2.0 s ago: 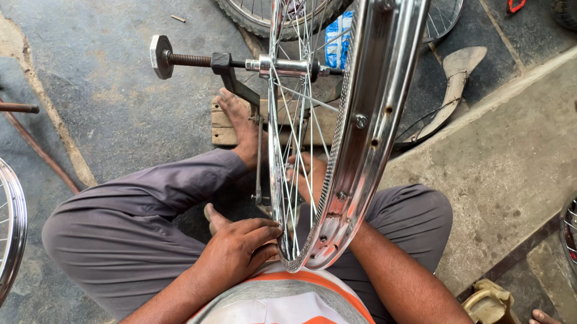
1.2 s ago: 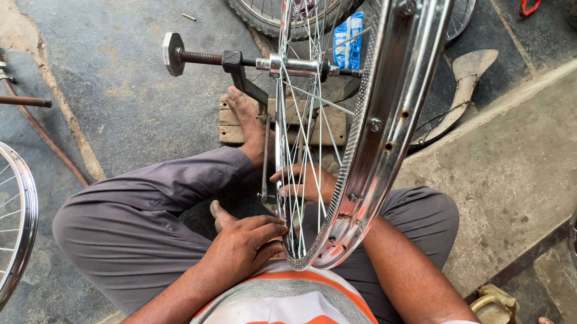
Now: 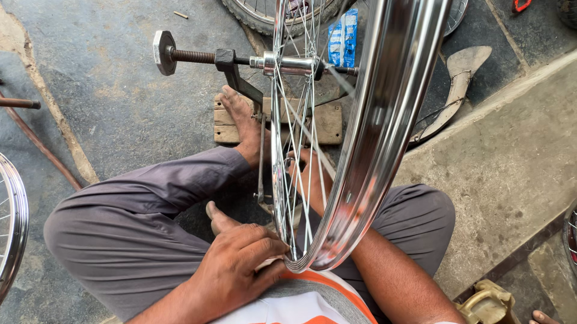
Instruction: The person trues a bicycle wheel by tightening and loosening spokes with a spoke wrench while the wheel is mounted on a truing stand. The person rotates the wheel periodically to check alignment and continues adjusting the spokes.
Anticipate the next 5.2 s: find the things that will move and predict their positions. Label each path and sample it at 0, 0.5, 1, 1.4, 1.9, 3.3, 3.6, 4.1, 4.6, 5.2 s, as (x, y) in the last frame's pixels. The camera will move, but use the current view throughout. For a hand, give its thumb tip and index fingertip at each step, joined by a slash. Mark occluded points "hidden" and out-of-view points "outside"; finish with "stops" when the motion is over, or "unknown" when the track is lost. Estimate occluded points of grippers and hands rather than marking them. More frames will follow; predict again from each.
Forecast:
small round metal spoke wrench: (289, 164) (296, 167) (294, 169) (286, 187) (285, 187) (278, 193) (279, 195) (280, 203) (290, 187) (286, 192)
left hand: (285, 270)/(281, 252) (274, 239)/(273, 221) (276, 242)/(275, 224) (276, 249)/(276, 229) (277, 251)/(277, 231) (277, 252)/(276, 229) (278, 252)/(278, 232) (278, 251)/(276, 231) (278, 256)/(278, 235) (279, 263)/(279, 238)
right hand: (292, 163)/(295, 156) (297, 165)/(297, 158) (294, 171)/(294, 162) (285, 189)/(288, 177) (279, 196)/(283, 182) (278, 192)/(270, 188) (279, 195)/(269, 193) (268, 196)/(279, 180) (294, 184)/(295, 177) (281, 194)/(285, 180)

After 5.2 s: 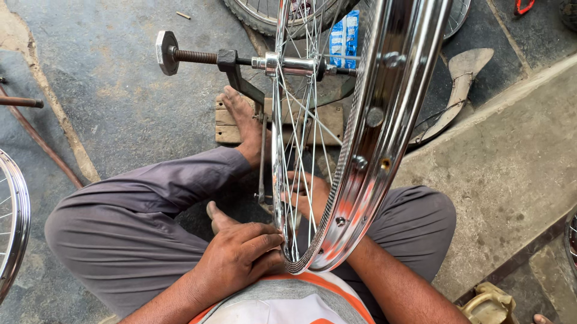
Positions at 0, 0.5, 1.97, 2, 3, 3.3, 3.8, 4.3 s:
small round metal spoke wrench: (287, 193) (281, 196) (280, 189) (280, 190) (279, 190) (280, 208) (277, 194) (278, 194)
left hand: (279, 263)/(279, 238) (276, 247)/(276, 229) (279, 255)/(277, 235) (279, 255)/(277, 235) (281, 255)/(279, 235) (279, 264)/(279, 242) (279, 255)/(278, 236) (279, 256)/(279, 236)
right hand: (281, 195)/(285, 181) (281, 202)/(276, 198) (285, 190)/(270, 189) (283, 191)/(270, 190) (276, 195)/(271, 182) (283, 209)/(271, 198) (263, 201)/(279, 182) (271, 192)/(279, 180)

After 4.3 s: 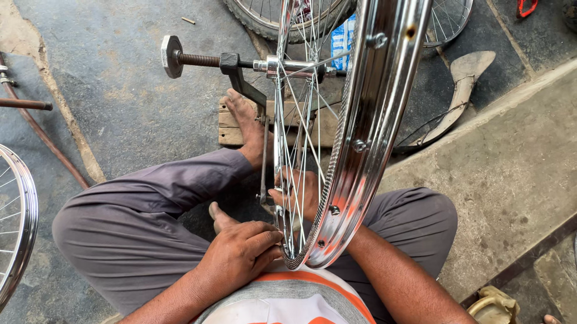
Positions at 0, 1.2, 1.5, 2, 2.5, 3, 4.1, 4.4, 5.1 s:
small round metal spoke wrench: (279, 195) (282, 183) (289, 187) (285, 187) (283, 198) (280, 195) (287, 230) (282, 211) (277, 176)
left hand: (280, 256)/(280, 236) (277, 258)/(279, 239) (280, 264)/(279, 243) (282, 269)/(281, 243) (285, 276)/(282, 251) (283, 203)/(289, 190) (280, 229)/(302, 224) (289, 218)/(288, 203) (269, 179)/(276, 170)
right hand: (273, 194)/(280, 181) (287, 183)/(286, 172) (289, 188)/(292, 182) (285, 196)/(288, 184) (284, 201)/(274, 200) (309, 188)/(302, 182) (311, 210)/(309, 200) (306, 210)/(306, 195) (291, 245)/(290, 223)

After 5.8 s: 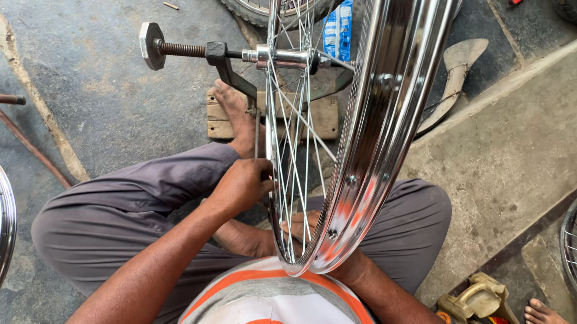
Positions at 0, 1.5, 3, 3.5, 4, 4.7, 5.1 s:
small round metal spoke wrench: (270, 181) (271, 179) (270, 178) (270, 180) (271, 184) (239, 184) (236, 183)
left hand: (273, 184)/(270, 175) (282, 187)/(273, 175) (271, 182)/(268, 170) (275, 187)/(268, 173) (272, 191)/(273, 178) (241, 185)/(241, 174) (236, 183)/(237, 173)
right hand: (287, 250)/(285, 227) (290, 249)/(284, 227) (287, 246)/(283, 226) (289, 242)/(288, 224) (287, 240)/(288, 220) (336, 297)/(353, 268) (293, 277)/(300, 256)

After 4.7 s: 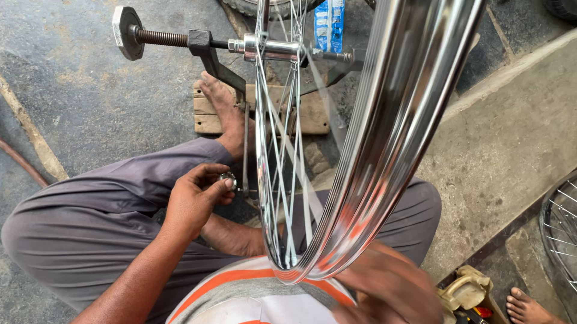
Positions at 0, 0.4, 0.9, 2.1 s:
small round metal spoke wrench: (228, 181) (225, 180) (226, 179) (259, 188)
left hand: (230, 182)/(230, 171) (225, 180)/(226, 170) (225, 179)/(227, 164) (261, 190)/(261, 179)
right hand: (328, 300)/(346, 271) (285, 278)/(291, 257) (281, 255)/(283, 227) (276, 261)/(283, 230)

